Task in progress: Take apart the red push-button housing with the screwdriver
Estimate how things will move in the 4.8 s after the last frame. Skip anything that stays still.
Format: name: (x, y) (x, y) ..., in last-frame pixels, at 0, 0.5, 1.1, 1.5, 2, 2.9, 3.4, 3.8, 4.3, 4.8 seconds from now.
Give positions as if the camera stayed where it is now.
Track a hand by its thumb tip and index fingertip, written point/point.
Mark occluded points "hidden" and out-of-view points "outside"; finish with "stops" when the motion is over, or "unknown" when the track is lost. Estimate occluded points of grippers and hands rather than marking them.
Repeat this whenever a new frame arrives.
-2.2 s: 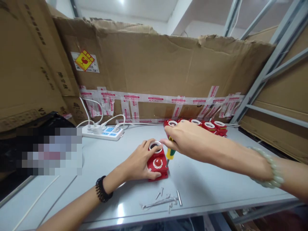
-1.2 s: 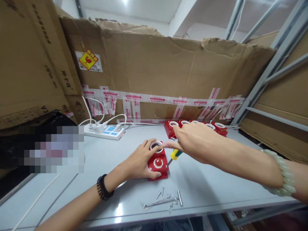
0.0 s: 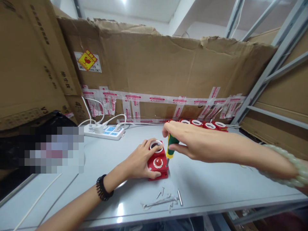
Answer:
green and yellow screwdriver: (171, 150) (171, 148) (173, 150) (171, 148) (173, 147) (173, 148) (174, 148) (174, 148) (179, 153) (180, 153)
small silver screw: hidden hidden hidden hidden hidden hidden hidden hidden (172, 175) (166, 181)
left hand: (159, 176)/(164, 148) (159, 175)/(165, 147) (159, 175)/(165, 148) (159, 175)/(164, 149) (159, 174)/(165, 148) (159, 174)/(165, 148) (158, 174)/(165, 149) (158, 174)/(165, 149) (162, 178)/(165, 144) (172, 197)/(166, 188)
right hand: (169, 145)/(168, 141) (169, 141)/(172, 142) (169, 140)/(175, 138) (166, 143)/(173, 142) (168, 134)/(174, 136) (167, 142)/(174, 138) (170, 141)/(176, 137) (172, 142)/(170, 137) (178, 146)/(176, 139) (178, 145)/(176, 138)

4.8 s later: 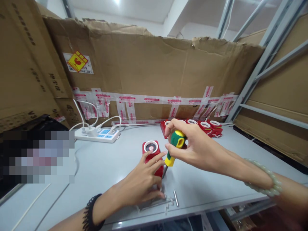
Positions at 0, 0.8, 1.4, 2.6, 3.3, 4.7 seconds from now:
green and yellow screwdriver: (172, 154) (149, 151) (151, 150) (152, 152) hidden (146, 161)
red housing cover: (152, 156) (151, 161) (152, 161) (153, 161) (151, 169) (153, 165)
small silver screw: (161, 183) (157, 192) stops
left hand: (167, 199)/(161, 190) (147, 177)/(152, 142) (147, 178)/(153, 143) (148, 178)/(153, 142) (149, 178)/(155, 153) (149, 180)/(155, 150)
right hand: (170, 146)/(168, 139) (149, 145)/(149, 141) (150, 143)/(151, 140) (150, 142)/(153, 141) (128, 153)/(145, 146) (147, 148)/(147, 154)

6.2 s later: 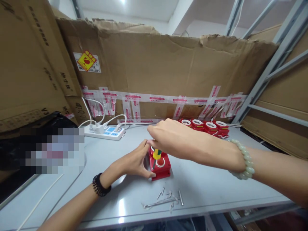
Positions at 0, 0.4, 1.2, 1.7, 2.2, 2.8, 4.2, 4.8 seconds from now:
green and yellow screwdriver: (157, 154) (156, 153) (155, 150) (156, 150) (154, 150) (156, 151) (152, 143) (175, 164)
left hand: (154, 177)/(159, 145) (153, 177)/(160, 147) (153, 176)/(159, 143) (154, 177)/(160, 145) (154, 177)/(161, 150) (153, 177)/(160, 145) (154, 177)/(159, 148) (162, 186)/(166, 166)
right hand: (151, 141)/(158, 143) (146, 140)/(159, 140) (153, 146)/(150, 139) (157, 146)/(155, 143) (149, 148)/(150, 138) (149, 142)/(154, 135) (155, 147)/(153, 141) (173, 167)/(175, 162)

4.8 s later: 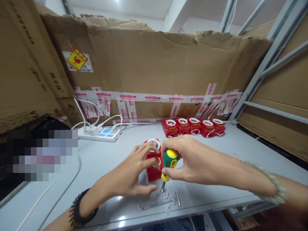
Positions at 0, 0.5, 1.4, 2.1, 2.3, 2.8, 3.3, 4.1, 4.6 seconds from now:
green and yellow screwdriver: (168, 166) (174, 155) (172, 137) (161, 140) (163, 138) (141, 167) (149, 154) (163, 155) (143, 137)
red housing cover: (154, 158) (154, 158) (141, 138) (132, 151) (135, 154) (130, 151) (130, 151) (131, 149) (123, 140)
red housing base with black switch: (154, 178) (154, 178) (154, 178) (154, 178) (154, 178) (154, 178) (149, 168) (153, 151) (139, 134)
black square plate with red button: hidden hidden (153, 147) (150, 149) (151, 147) (129, 181) (116, 193) stops
white plastic ring: (154, 144) (154, 144) (135, 129) (130, 143) (129, 143) (129, 143) (129, 143) (129, 141) (120, 133)
left hand: (157, 189)/(161, 168) (164, 196)/(161, 189) (141, 140)/(139, 125) (135, 154)/(137, 140) (144, 152)/(147, 148) (124, 145)/(124, 147) (130, 176)/(131, 178) (133, 153)/(135, 137) (127, 145)/(128, 127)
right hand: (167, 170)/(168, 164) (172, 156)/(174, 151) (163, 141)/(165, 139) (155, 144)/(154, 143) (157, 142)/(155, 141) (136, 173)/(134, 170) (146, 158)/(145, 157) (163, 158)/(162, 158) (143, 140)/(143, 138)

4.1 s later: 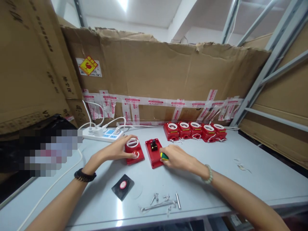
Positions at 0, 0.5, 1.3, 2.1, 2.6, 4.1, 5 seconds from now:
green and yellow screwdriver: (164, 157) (145, 139) hidden hidden (164, 167) stops
red housing cover: (134, 150) (127, 141) (154, 151) (160, 166) (161, 159) (161, 149) (163, 149)
red housing base with black switch: (155, 153) (142, 136) (140, 135) stops
white plastic ring: (132, 142) (125, 134) (150, 145) (155, 156) (153, 150) (154, 147) (156, 149)
left hand: (136, 154)/(138, 138) (131, 146)/(132, 129) (151, 164)/(155, 138) (158, 164)/(156, 152) (153, 149)/(154, 147) (151, 145)/(155, 142) (157, 156)/(156, 143)
right hand: (164, 160)/(163, 160) (145, 142)/(145, 140) (161, 155)/(158, 157) (164, 147)/(148, 159) unknown

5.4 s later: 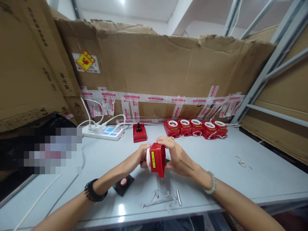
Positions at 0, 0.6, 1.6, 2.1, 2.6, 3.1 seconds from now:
red housing cover: (157, 159) (163, 147) (164, 146) (162, 148) (162, 148) (156, 146)
white plastic ring: (149, 158) (156, 146) (129, 172) (128, 174) (115, 180) (115, 182)
left hand: (152, 142)/(148, 160) (156, 156)/(156, 141) (132, 168)/(134, 166) (130, 168)/(133, 167) (122, 168)/(126, 164) (154, 160)/(153, 133)
right hand: (156, 166)/(157, 143) (156, 163)/(163, 136) (156, 157)/(162, 136) (153, 162)/(159, 137) (154, 161)/(159, 140) (152, 151)/(151, 139)

